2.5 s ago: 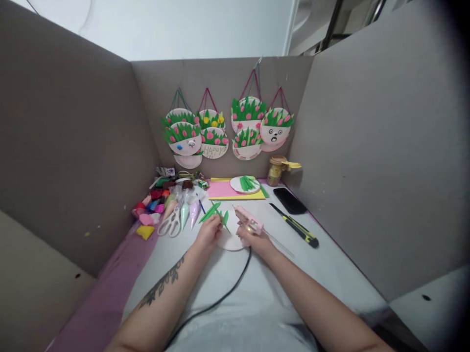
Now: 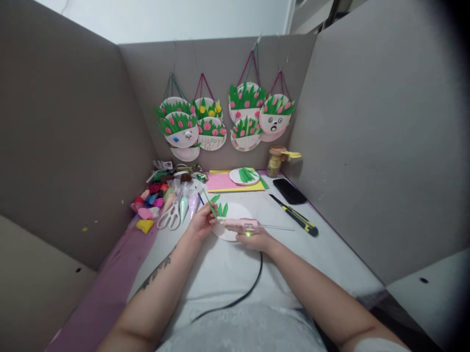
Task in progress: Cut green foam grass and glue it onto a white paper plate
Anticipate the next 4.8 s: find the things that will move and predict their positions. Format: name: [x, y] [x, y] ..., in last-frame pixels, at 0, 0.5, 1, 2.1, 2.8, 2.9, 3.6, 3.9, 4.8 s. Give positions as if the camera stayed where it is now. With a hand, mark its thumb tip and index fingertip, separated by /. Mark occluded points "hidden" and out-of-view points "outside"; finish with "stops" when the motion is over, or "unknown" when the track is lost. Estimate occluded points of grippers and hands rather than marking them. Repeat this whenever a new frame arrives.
pink hot glue gun: [244, 225] [244, 225] [248, 218] hidden [265, 207] [265, 207] [263, 208] stops
green foam grass blade: [210, 204] [210, 204] [208, 202] [201, 194] [218, 198] [220, 200] [225, 201] stops
left hand: [214, 205]/[211, 206] [215, 205]/[212, 206] [215, 204]/[211, 206] [207, 201]/[210, 204] [218, 205]/[220, 207] [219, 206]/[221, 209] [220, 209]/[221, 213] [221, 208]/[223, 211] [219, 206]/[221, 209]
right hand: [237, 237]/[232, 229] [236, 238]/[228, 226] [238, 226]/[235, 214] unknown

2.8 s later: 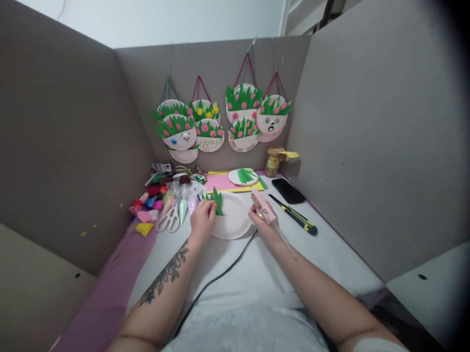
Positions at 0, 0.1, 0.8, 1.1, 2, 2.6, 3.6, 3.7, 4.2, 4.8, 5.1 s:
pink hot glue gun: [264, 207] [264, 207] [262, 208] [260, 209] [260, 209] [260, 209] [263, 205] [265, 205] [269, 204] [270, 202] [272, 201]
green foam grass blade: [217, 199] [219, 201] [224, 203] [226, 202] [223, 202] [224, 203] [224, 202] [226, 203] [231, 198] stops
left hand: [217, 206]/[219, 208] [218, 208]/[220, 210] [219, 210]/[220, 214] [221, 209]/[222, 212] [218, 207]/[220, 210] [218, 209]/[220, 212] [219, 208]/[216, 207] [219, 207]/[215, 206] [227, 213]/[223, 206] [220, 208]/[218, 204] [218, 213]/[216, 209]
right hand: [250, 211]/[253, 204] [250, 211]/[252, 205] [250, 213]/[252, 208] [250, 214]/[251, 207] [249, 214]/[251, 209] [249, 215]/[251, 209] [249, 211]/[253, 206] [250, 210]/[256, 205] [253, 208]/[260, 204] [254, 207]/[261, 202] [256, 205]/[262, 201]

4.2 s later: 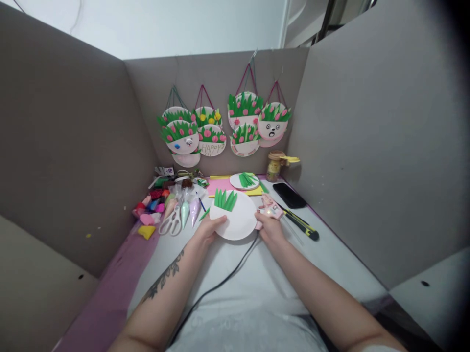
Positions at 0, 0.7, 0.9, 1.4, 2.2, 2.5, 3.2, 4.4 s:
white paper plate: [234, 215] [235, 214] [237, 213] [246, 205] [235, 228] stops
pink hot glue gun: [270, 208] [271, 206] [273, 205] [284, 203] [263, 209] [263, 209] [261, 208] [247, 223]
green foam grass blade: [233, 201] [231, 203] [232, 202] [244, 193] [228, 218] [224, 218] stops
green foam grass blade: [204, 215] [204, 215] [204, 215] [204, 215] [204, 215] [217, 201] [248, 226] [217, 216]
left hand: [228, 217]/[224, 209] [222, 211]/[220, 208] [220, 217]/[218, 213] [209, 205]/[207, 206] [200, 212]/[202, 214] [214, 211]/[212, 215] [244, 230]/[240, 233] [219, 210]/[217, 211]
right hand: [254, 212]/[261, 208] [256, 211]/[262, 206] [258, 209]/[264, 205] [268, 205]/[275, 202] [252, 215]/[256, 212] unknown

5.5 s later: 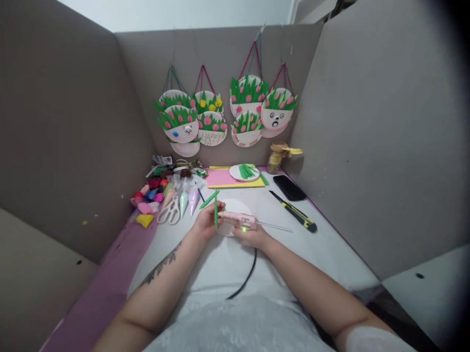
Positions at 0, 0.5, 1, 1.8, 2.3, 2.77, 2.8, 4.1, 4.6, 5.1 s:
white paper plate: [233, 216] [233, 216] [233, 216] [233, 216] [230, 217] [229, 206] stops
pink hot glue gun: [241, 220] [240, 224] [238, 228] [242, 222] [260, 203] [264, 200] [263, 200] [258, 205] stops
green foam grass blade: [223, 209] [223, 209] [223, 209] [223, 209] [223, 209] [223, 198] [222, 198] hidden hidden hidden
green foam grass blade: [216, 212] [214, 210] [210, 208] [210, 207] [202, 200] [186, 193] [187, 193] [223, 198] stops
left hand: [222, 204]/[219, 204] [219, 202]/[217, 203] [216, 201]/[213, 202] [214, 200]/[211, 202] [208, 210]/[207, 207] [196, 194]/[194, 199] [197, 195]/[196, 199] [221, 207]/[222, 210] stops
right hand: [232, 231]/[226, 220] [232, 235]/[230, 229] [232, 240]/[237, 236] [234, 232]/[233, 226] [249, 210]/[252, 208] [250, 207]/[254, 197] [250, 207]/[254, 196] [248, 210]/[250, 204] stops

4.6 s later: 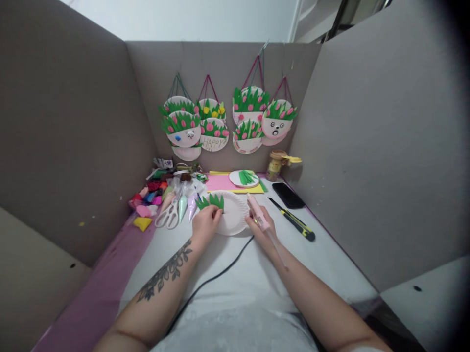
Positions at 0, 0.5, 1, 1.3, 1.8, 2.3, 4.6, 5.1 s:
white paper plate: [228, 213] [227, 213] [227, 213] [227, 213] [228, 212] [232, 205] [228, 227] [228, 227]
pink hot glue gun: [257, 211] [257, 211] [257, 211] [256, 211] [260, 209] [268, 207] [258, 208] [247, 213]
green foam grass blade: [222, 203] [221, 204] [221, 203] [221, 204] [223, 203] [232, 195] hidden hidden
green foam grass blade: [212, 202] [212, 202] [212, 202] [212, 202] [212, 202] [212, 202] [222, 205] [230, 209]
left hand: [220, 211]/[220, 214] [220, 210]/[219, 213] [219, 210]/[219, 212] [219, 211]/[220, 213] [219, 209]/[215, 213] [228, 213]/[219, 201] [227, 212]/[224, 217] [229, 212]/[226, 214]
right hand: [248, 217]/[250, 212] [247, 218]/[250, 213] [247, 217]/[250, 213] [247, 217]/[250, 214] [248, 216]/[251, 206] [251, 211]/[257, 206] [245, 214]/[248, 208] [238, 221]/[238, 211]

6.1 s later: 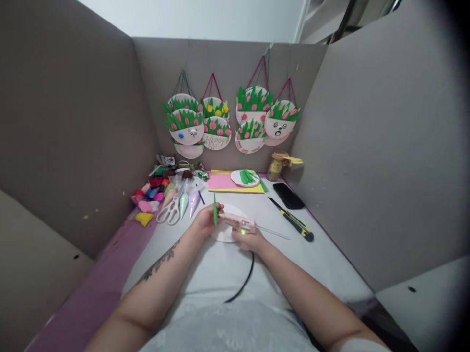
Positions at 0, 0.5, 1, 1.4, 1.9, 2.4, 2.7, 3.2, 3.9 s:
white paper plate: [229, 223] [229, 223] [229, 223] [229, 223] [229, 223] [229, 223] [229, 223] [230, 217] [230, 212]
pink hot glue gun: [240, 222] [240, 223] [238, 224] [237, 229] [237, 229] [248, 217] [263, 208] stops
green foam grass blade: [215, 210] [217, 210] [214, 210] [213, 210] [212, 210] [213, 209] [211, 206] [202, 194] [212, 195]
left hand: [222, 207]/[219, 206] [223, 208]/[222, 208] [220, 207]/[219, 207] [219, 205]/[217, 206] [218, 205]/[215, 205] [217, 204]/[215, 204] [215, 209]/[213, 208] [210, 196]/[206, 197] [216, 201]/[215, 204]
right hand: [232, 234]/[229, 228] [233, 235]/[231, 232] [233, 238]/[227, 232] [233, 242]/[223, 229] [232, 243]/[227, 237] [237, 223]/[238, 220] [251, 212]/[253, 204] stops

